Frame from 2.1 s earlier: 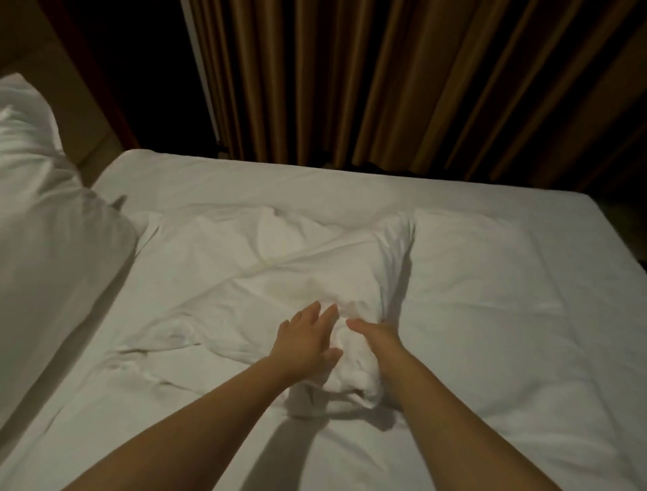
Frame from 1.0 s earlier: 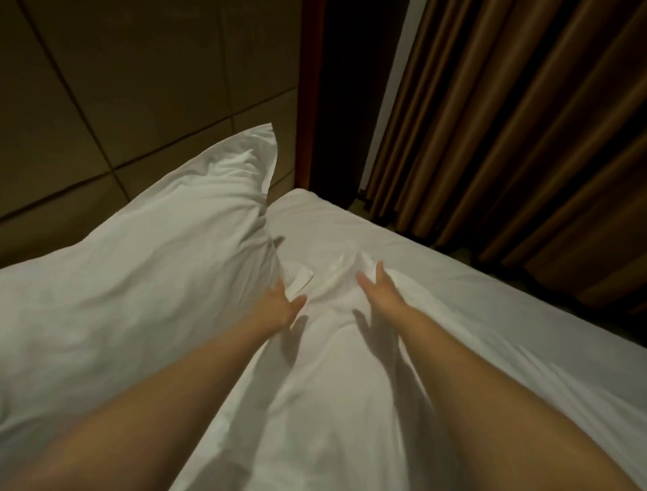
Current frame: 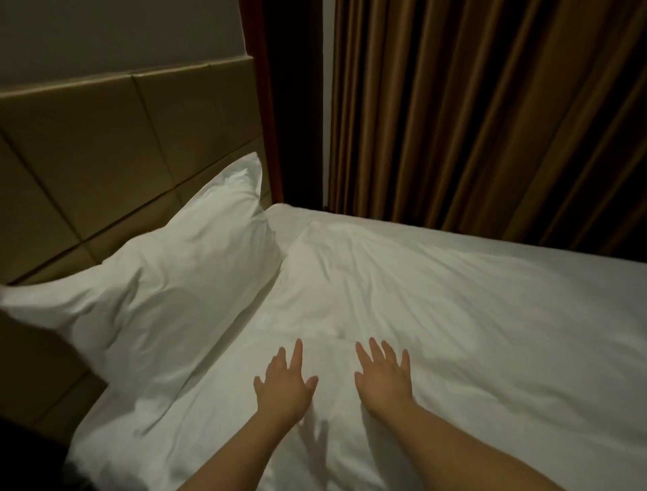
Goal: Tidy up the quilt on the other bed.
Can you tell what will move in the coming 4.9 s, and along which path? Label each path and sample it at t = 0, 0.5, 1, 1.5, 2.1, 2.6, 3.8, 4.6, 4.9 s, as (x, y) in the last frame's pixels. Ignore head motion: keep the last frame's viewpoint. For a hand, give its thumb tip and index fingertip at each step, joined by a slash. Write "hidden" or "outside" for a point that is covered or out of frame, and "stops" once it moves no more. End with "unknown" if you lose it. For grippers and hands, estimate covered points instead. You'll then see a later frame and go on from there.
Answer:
white quilt: (445, 349) (445, 349) (445, 349) (298, 367) (289, 377) (282, 384) (274, 383) (343, 354) (375, 377)
left hand: (317, 370)/(296, 335) outside outside/(151, 480) (201, 479)/(190, 469) (176, 465)/(185, 451) outside (167, 473)/(176, 489) (202, 393)/(210, 402) (185, 364)/(167, 349)
right hand: (358, 365)/(359, 336) outside/(326, 436) (202, 472)/(188, 432) (210, 460)/(197, 432) (178, 465)/(172, 444) outside/(157, 482) outside/(172, 461) (211, 372)/(223, 386) (328, 252)/(328, 263)

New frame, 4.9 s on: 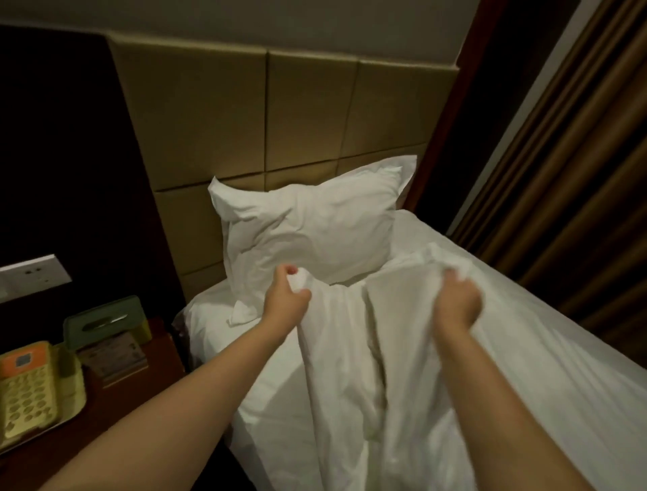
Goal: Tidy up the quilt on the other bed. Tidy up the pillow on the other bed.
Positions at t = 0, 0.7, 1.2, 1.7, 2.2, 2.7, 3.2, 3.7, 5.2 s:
white quilt: (445, 395) (450, 373) (421, 359) (353, 343) (336, 344) (385, 345) (547, 378) (501, 391) outside
left hand: (303, 287)/(297, 270) (298, 309)/(306, 315) (302, 318)/(316, 320) (237, 379)/(246, 386) (239, 350)/(235, 355) (270, 316)/(277, 314) (388, 237)/(400, 239) (335, 267)/(352, 272) (635, 152)/outside
right hand: (457, 266)/(449, 277) (307, 297)/(311, 295) (302, 330)/(314, 321) (266, 346)/(275, 330) (253, 350)/(265, 341) (277, 320)/(284, 322) (410, 226)/(413, 226) (350, 284)/(347, 273) outside

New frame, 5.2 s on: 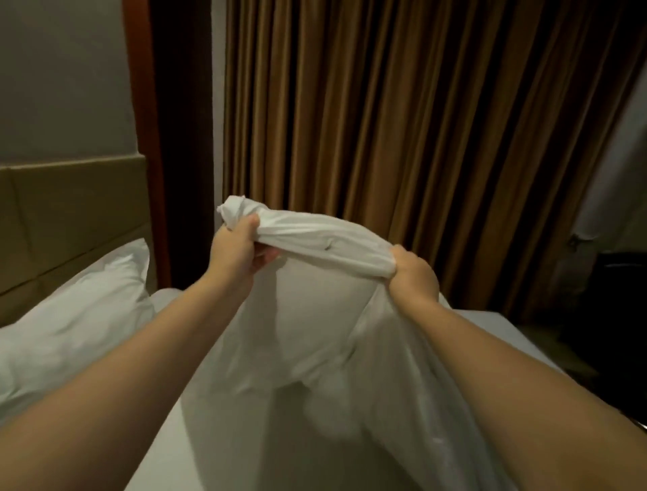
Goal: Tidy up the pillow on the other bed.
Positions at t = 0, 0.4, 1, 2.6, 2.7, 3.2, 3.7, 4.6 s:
white quilt: (374, 344) (356, 444) (298, 480) (295, 403) (315, 394) (332, 371) (347, 278) (280, 353)
left hand: (254, 216)/(261, 216) (111, 406)/(119, 404) outside (187, 443)/(208, 474) (199, 417)/(223, 451) (256, 348)/(227, 378) (355, 235)/(358, 234) (161, 381)/(146, 362)
right hand: (393, 257)/(388, 263) outside/(264, 477) outside (245, 448)/(233, 410) (263, 442)/(254, 391) (275, 421)/(262, 391) (355, 279)/(348, 254) (160, 407)/(156, 381)

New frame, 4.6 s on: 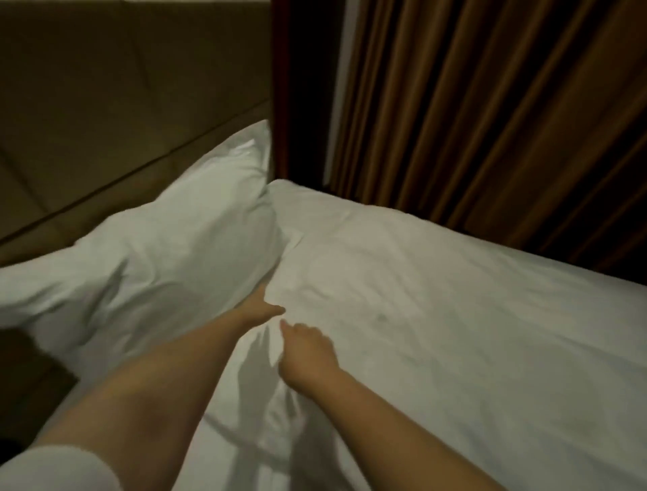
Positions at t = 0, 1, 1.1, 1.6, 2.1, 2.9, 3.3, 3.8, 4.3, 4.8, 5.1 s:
white quilt: (445, 339) outside outside outside outside outside outside outside hidden hidden hidden
left hand: (284, 310)/(270, 281) outside outside outside outside outside outside outside outside outside outside
right hand: (287, 355)/(282, 317) outside outside outside outside outside outside outside outside outside outside

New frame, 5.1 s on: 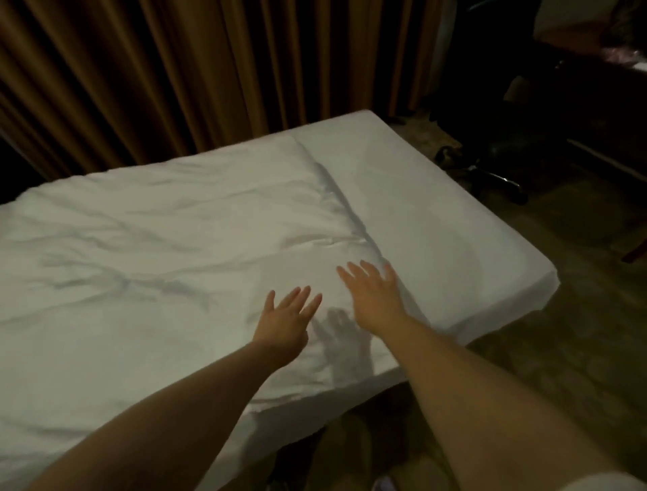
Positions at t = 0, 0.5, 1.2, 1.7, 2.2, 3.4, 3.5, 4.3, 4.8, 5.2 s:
left hand: (303, 321)/(320, 285) (325, 266)/(309, 212) (627, 183)/(623, 129) outside/(645, 84) (581, 53)/(572, 30) (350, 3)/outside (339, 3)/outside (190, 27)/(171, 19) (89, 70)/(67, 69) (34, 152)/(12, 158)
right hand: (355, 294)/(340, 258) (344, 238)/(331, 194) outside outside (602, 50)/(589, 38) outside outside (183, 20)/(170, 20) (82, 80)/(69, 86) (32, 153)/(22, 163)

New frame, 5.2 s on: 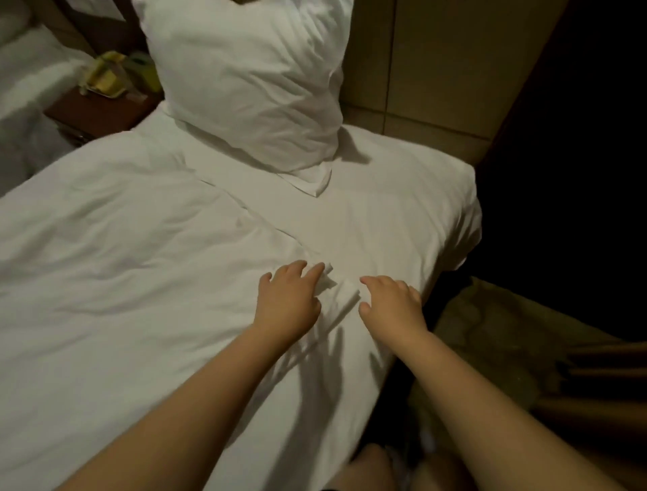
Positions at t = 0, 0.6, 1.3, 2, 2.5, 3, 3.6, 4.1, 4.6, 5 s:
white quilt: (131, 283) (189, 239) (170, 244) (199, 234) (214, 255) (220, 258) (203, 265) (208, 258) (204, 261) (211, 256)
left hand: (313, 291)/(321, 256) (328, 271)/(316, 270) (325, 273)/(322, 274) (328, 277)/(324, 280) (352, 293)/(347, 299) (340, 296)/(341, 288) (336, 304)/(338, 295) (341, 301)/(341, 293) (339, 303)/(336, 296) (342, 298)/(335, 289)
right hand: (364, 293)/(361, 271) (338, 293)/(341, 284) (326, 276)/(315, 258) (343, 280)/(340, 280) (351, 297)/(346, 296) (353, 287)/(340, 290) (324, 281)/(319, 281) (331, 289)/(342, 288) (325, 294)/(333, 301) (336, 270)/(356, 283)

